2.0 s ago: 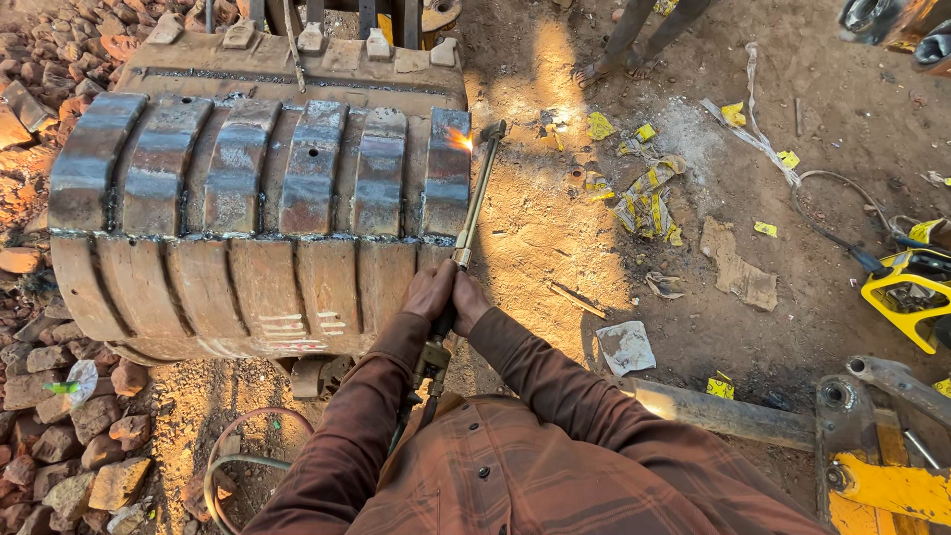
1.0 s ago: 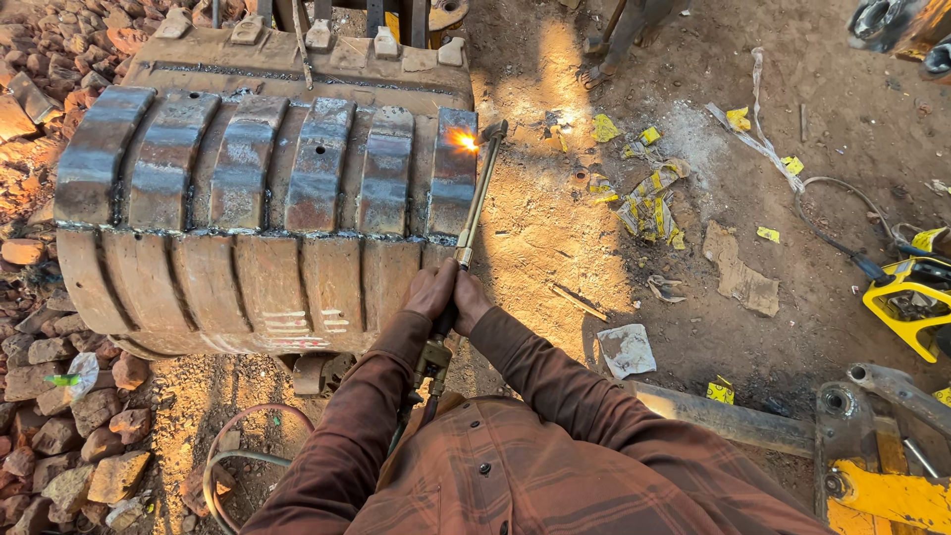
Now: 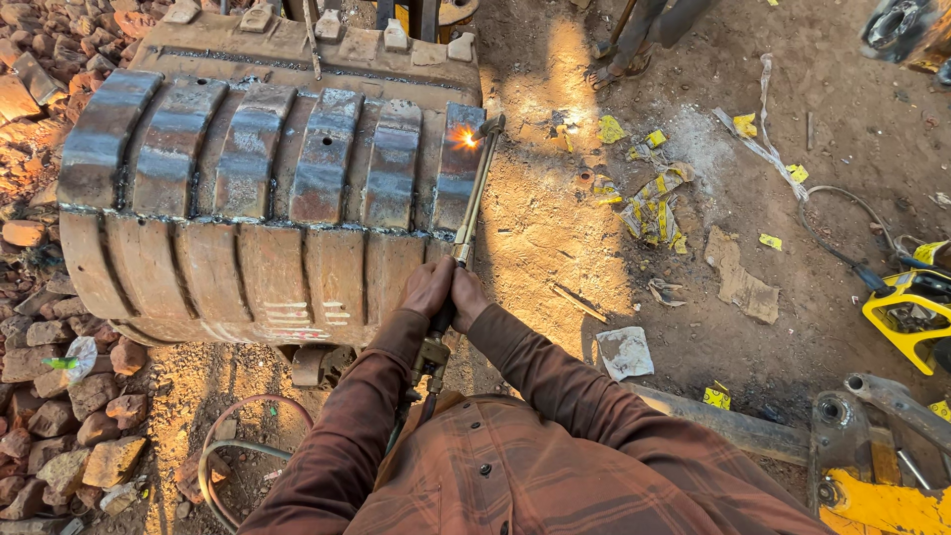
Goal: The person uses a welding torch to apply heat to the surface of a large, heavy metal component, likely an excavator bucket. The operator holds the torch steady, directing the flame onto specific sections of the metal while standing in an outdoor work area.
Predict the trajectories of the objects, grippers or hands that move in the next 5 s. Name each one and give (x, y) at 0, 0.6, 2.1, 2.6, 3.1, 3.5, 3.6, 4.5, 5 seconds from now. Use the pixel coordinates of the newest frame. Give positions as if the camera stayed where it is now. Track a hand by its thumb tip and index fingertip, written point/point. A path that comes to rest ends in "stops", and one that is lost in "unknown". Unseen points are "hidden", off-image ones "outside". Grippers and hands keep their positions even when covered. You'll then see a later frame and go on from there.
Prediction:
brass gas cutting torch: (462, 242) (453, 241) (443, 239) (443, 239) (442, 239) (443, 240) stops
left hand: (446, 256)/(448, 276) (439, 256)/(445, 275) (427, 251)/(433, 274) stops

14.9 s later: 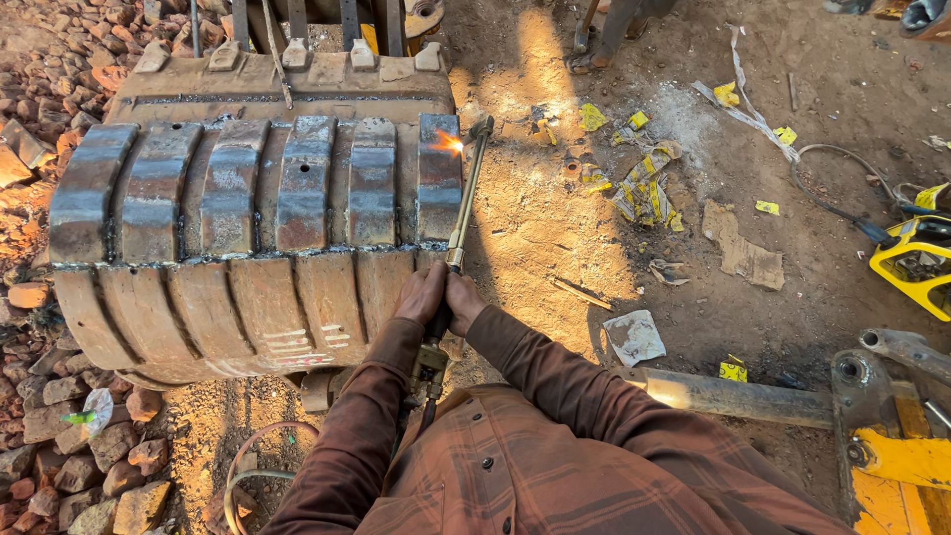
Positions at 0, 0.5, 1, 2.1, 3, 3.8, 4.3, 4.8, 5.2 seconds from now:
brass gas cutting torch: (455, 247) (454, 247) (454, 249) (451, 245) (446, 245) (443, 244) (438, 244) stops
left hand: (437, 259)/(446, 284) (437, 259)/(445, 286) (436, 261)/(446, 286) (433, 258)/(444, 282) (429, 260)/(440, 285) (425, 258)/(436, 283) (420, 258)/(430, 281) stops
right hand: (442, 270)/(423, 280) (442, 272)/(421, 280) (441, 271)/(422, 281) (438, 270)/(420, 279) (433, 268)/(414, 280) (430, 269)/(410, 279) (427, 269)/(409, 279) stops

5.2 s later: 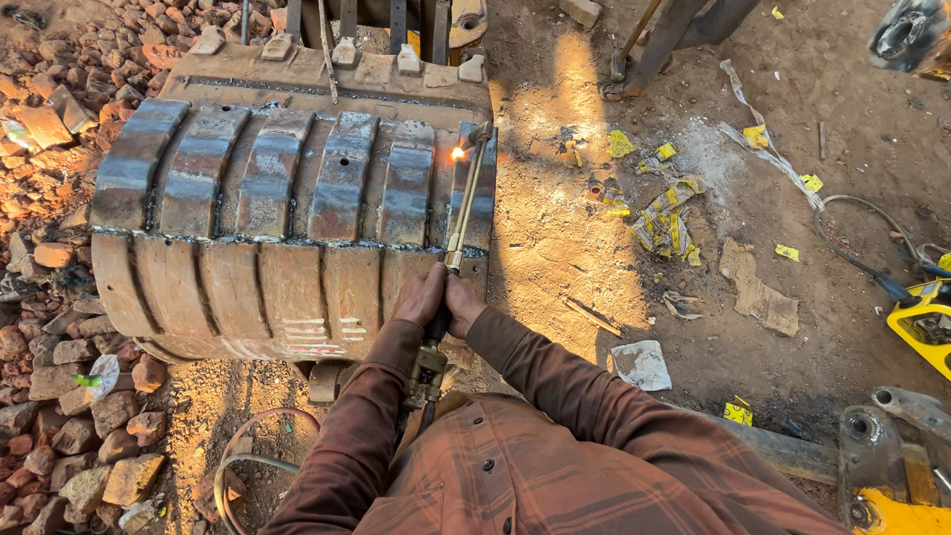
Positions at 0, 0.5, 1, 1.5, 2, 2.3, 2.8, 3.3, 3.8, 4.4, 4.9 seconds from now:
brass gas cutting torch: (455, 248) (459, 253) (460, 253) (462, 255) (464, 254) stops

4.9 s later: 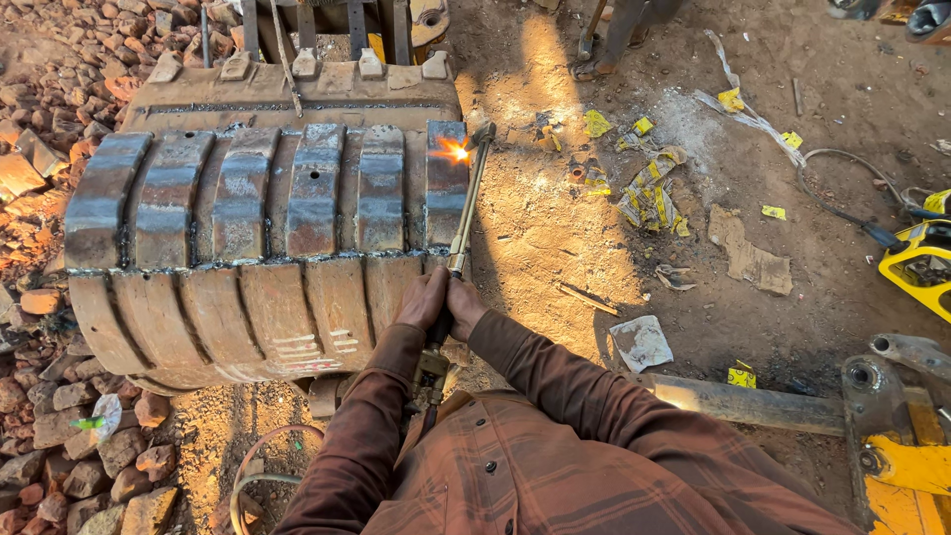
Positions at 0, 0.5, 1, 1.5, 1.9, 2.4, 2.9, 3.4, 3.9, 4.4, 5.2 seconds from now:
brass gas cutting torch: (458, 251) (456, 250) (455, 251) (454, 251) (451, 252) (447, 253) (442, 252) (439, 253) (438, 252) (442, 251) (448, 254)

